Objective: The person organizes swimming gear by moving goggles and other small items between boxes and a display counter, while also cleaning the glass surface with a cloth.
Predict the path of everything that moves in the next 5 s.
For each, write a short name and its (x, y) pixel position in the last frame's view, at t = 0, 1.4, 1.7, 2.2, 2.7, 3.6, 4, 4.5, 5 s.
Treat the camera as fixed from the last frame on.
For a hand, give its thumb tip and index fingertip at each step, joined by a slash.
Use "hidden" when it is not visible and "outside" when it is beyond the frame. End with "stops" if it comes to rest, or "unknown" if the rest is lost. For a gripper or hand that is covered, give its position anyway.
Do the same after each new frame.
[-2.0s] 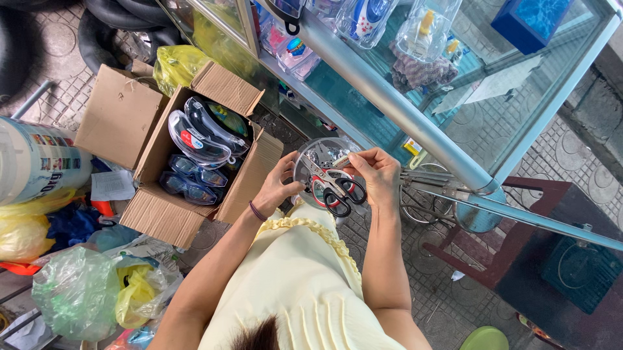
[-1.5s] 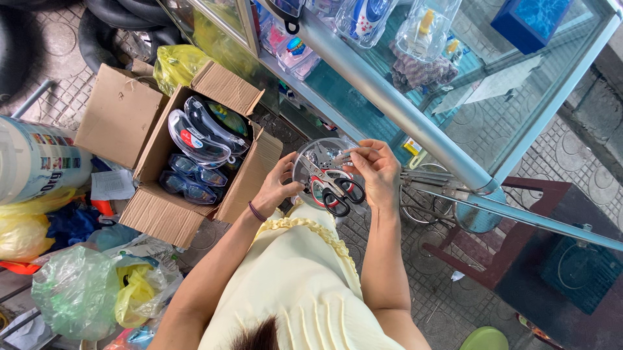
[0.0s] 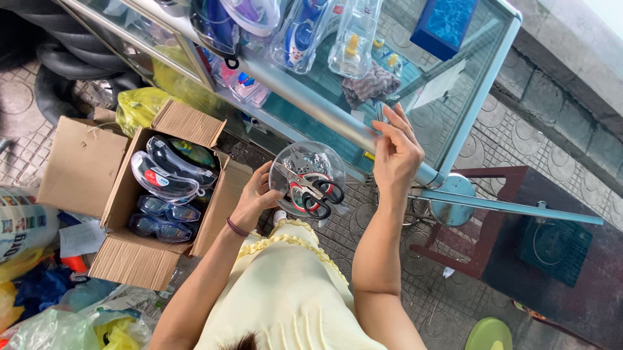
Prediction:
clear plastic container with scissors: (308, 179) (294, 178) (307, 172) (305, 174) (294, 183) (288, 180) (271, 182) (259, 189) (258, 190)
purple striped cloth: (370, 86) (370, 77) (369, 76) (395, 97) (381, 82) (382, 86) (355, 92) (361, 100) (382, 104)
left hand: (279, 194)/(273, 163) (273, 193)/(264, 163) (286, 181)/(278, 153) (284, 184)/(276, 157) (275, 193)/(268, 167) (270, 195)/(261, 168) (255, 199)/(245, 172) (238, 208)/(230, 180) (237, 212)/(229, 184)
right hand: (387, 130)/(378, 123) (350, 84)/(368, 67) (368, 88)/(380, 73) (399, 94)/(413, 90) (378, 89)/(391, 76) (379, 95)/(394, 82) (358, 105)/(369, 94) (359, 106)/(371, 95) (379, 118)/(384, 114)

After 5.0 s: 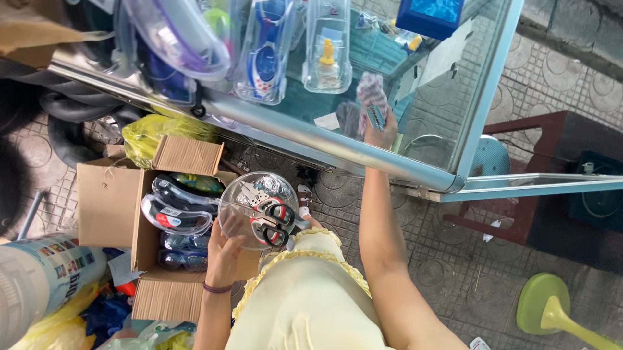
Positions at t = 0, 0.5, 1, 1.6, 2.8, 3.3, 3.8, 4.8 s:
clear plastic container with scissors: (258, 210) (251, 209) (252, 209) (259, 221) (266, 216) (282, 215) (272, 249) (341, 17)
purple striped cloth: (372, 94) (295, 169) (319, 146) hidden (397, 68) (289, 165) (312, 188) (414, 146)
left hand: (240, 239)/(228, 209) (235, 237)/(222, 210) (236, 239)/(224, 212) (241, 249)/(226, 221) (245, 244)/(230, 212) (263, 242)/(247, 211) (244, 282)/(228, 233) (259, 22)/outside
right hand: (371, 110)/(375, 105) (305, 176)/(307, 163) (332, 125)/(339, 125) (311, 79)/(318, 73) (398, 80)/(413, 65) (302, 178)/(295, 167) (331, 197)/(326, 178) (418, 158)/(440, 134)

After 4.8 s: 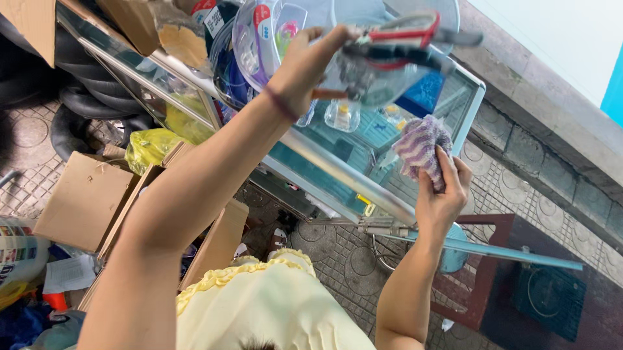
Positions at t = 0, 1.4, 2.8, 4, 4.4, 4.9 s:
clear plastic container with scissors: (389, 51) (356, 10) stops
purple striped cloth: (423, 148) (423, 73) (424, 79) stops
black goggles in curved case with red label: (212, 24) hidden hidden (215, 86) (216, 72) (206, 88)
purple goggles in curved case: (258, 44) (258, 44) (258, 44) (284, 68) (305, 57) (290, 42)
left hand: (345, 36)/(328, 29) (364, 173)/(367, 145) (241, 236)/(236, 229) (236, 85)/(205, 81) (230, 76)/(224, 78) (206, 107)/(198, 107)
right hand: (422, 166)/(441, 149) (429, 93)/(437, 71) (343, 190)/(342, 183) (276, 100)/(300, 54) (296, 85)/(325, 50) (284, 78)/(307, 36)

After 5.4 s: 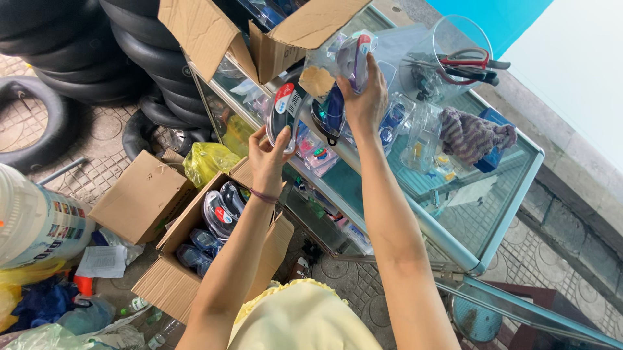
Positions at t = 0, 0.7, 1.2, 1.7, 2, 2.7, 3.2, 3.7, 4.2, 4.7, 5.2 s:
black goggles in curved case with red label: (284, 112) (287, 110) (287, 117) (288, 193) (314, 225) (337, 212) (349, 197) (339, 190) (345, 190) (278, 208) (216, 206)
purple goggles in curved case: (355, 60) (349, 46) stops
blue mirrored goggles in case: (329, 109) (338, 95) (351, 100) (356, 215) (415, 184) (438, 178) (437, 170) stops
left hand: (285, 132)/(270, 126) (291, 126)/(274, 125) (281, 133)/(273, 134) (271, 215)/(267, 203) (295, 243)/(291, 230) (328, 227)/(320, 214) (344, 219)/(325, 208) (342, 217)/(320, 198) (344, 224)/(329, 197) (281, 220)/(278, 214) (216, 216)/(213, 212)
right hand: (339, 78)/(370, 53) (317, 116)/(347, 87) (333, 124)/(357, 97) (352, 262)/(366, 230) (395, 199)/(415, 193) (423, 188)/(437, 179) (394, 199)/(393, 196) (340, 202)/(343, 188) (343, 209)/(345, 195) (304, 212)/(299, 210) (259, 227)/(257, 196)

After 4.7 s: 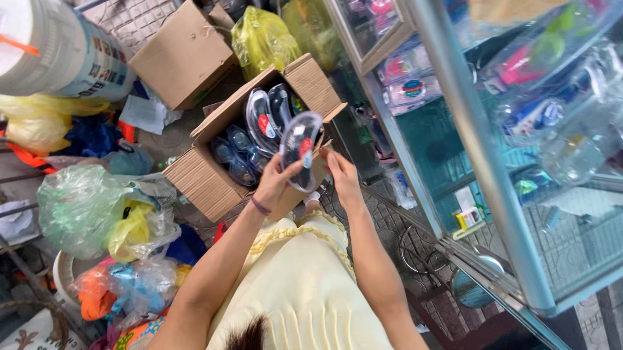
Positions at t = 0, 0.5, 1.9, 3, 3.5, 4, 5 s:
black goggles in curved case with red label: (301, 149) (228, 120) (214, 155) (210, 170) (209, 165) (211, 166) (255, 127)
green-yellow goggles in case: (297, 105) (297, 105) (272, 106) (527, 162) (527, 157) (531, 161) (492, 142)
black goggles in clear curved case: (280, 107) (256, 112) (251, 153) stops
left hand: (300, 166)/(298, 154) (226, 134)/(224, 125) (224, 176)/(215, 168) (212, 175)/(208, 168) (211, 168)/(209, 162) (213, 168)/(208, 163) (264, 153)/(248, 142)
right hand: (329, 158)/(323, 151) (273, 152)/(279, 115) (266, 130)/(291, 123) (495, 167)/(493, 173) (503, 163)/(495, 165) (507, 165)/(500, 166) (449, 139)/(464, 150)

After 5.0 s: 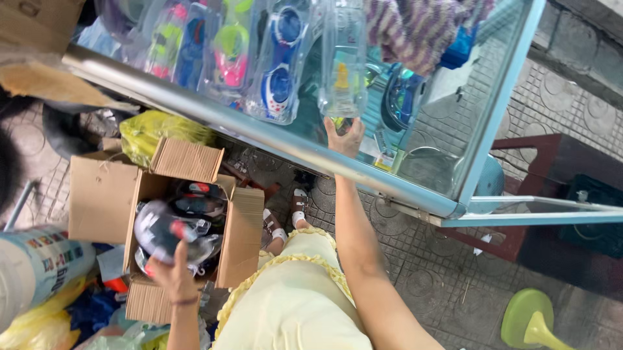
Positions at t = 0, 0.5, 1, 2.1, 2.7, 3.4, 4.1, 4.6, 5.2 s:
black goggles in curved case with red label: (162, 231) (280, 171) (294, 163) (235, 194) (248, 184) (378, 66) (344, 103) (314, 135) (314, 135)
green-yellow goggles in case: (349, 102) (378, 83) (407, 87) (425, 89) stops
black goggles in clear curved case: (200, 251) (200, 251) (200, 251) (200, 251) (200, 251) (200, 251) (200, 251) (200, 251) (179, 237)
dark grey goggles in clear case: (195, 227) (195, 227) (195, 227) (195, 227) (195, 227) (195, 227) (195, 227) (195, 227) (179, 210)
left hand: (183, 245)/(168, 245) (281, 184)/(271, 177) (287, 179)/(280, 175) (259, 193)/(263, 179) (244, 205)/(248, 192) (255, 208)/(258, 197) (258, 206)/(258, 196) (231, 223)/(231, 217) (212, 234)/(212, 240)
right hand: (327, 119)/(351, 115) (361, 105)/(392, 95) (395, 102)/(421, 93) (269, 208)/(274, 177) (272, 205)/(280, 175) (355, 77)/(388, 61) (370, 85)/(391, 73) (229, 195)/(229, 191) (206, 224)/(210, 201)

